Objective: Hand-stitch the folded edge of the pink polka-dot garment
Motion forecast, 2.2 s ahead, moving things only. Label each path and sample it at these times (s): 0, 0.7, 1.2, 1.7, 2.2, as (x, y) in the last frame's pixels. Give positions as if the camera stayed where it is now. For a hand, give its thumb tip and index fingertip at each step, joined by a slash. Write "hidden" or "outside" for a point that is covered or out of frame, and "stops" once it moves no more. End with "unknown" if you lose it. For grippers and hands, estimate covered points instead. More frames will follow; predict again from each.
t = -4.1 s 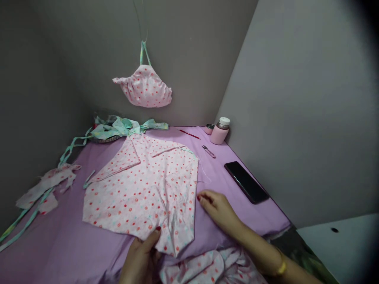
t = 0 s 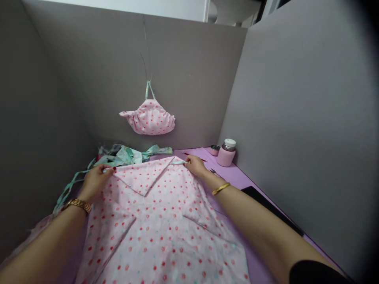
pink polka-dot garment with folded corners: (161, 225) (153, 235) (155, 243) (150, 242) (154, 242)
sewing needle with thread: (221, 216) (221, 216) (221, 216) (222, 210) (242, 202)
left hand: (114, 168)/(113, 171) (197, 243)/(198, 216) (210, 233)/(205, 214) (204, 268)/(199, 238) (222, 251)/(215, 217)
right hand: (182, 163)/(184, 164) (223, 222)/(218, 223) (239, 248)/(225, 235) (232, 214)/(226, 213) (250, 207)/(249, 214)

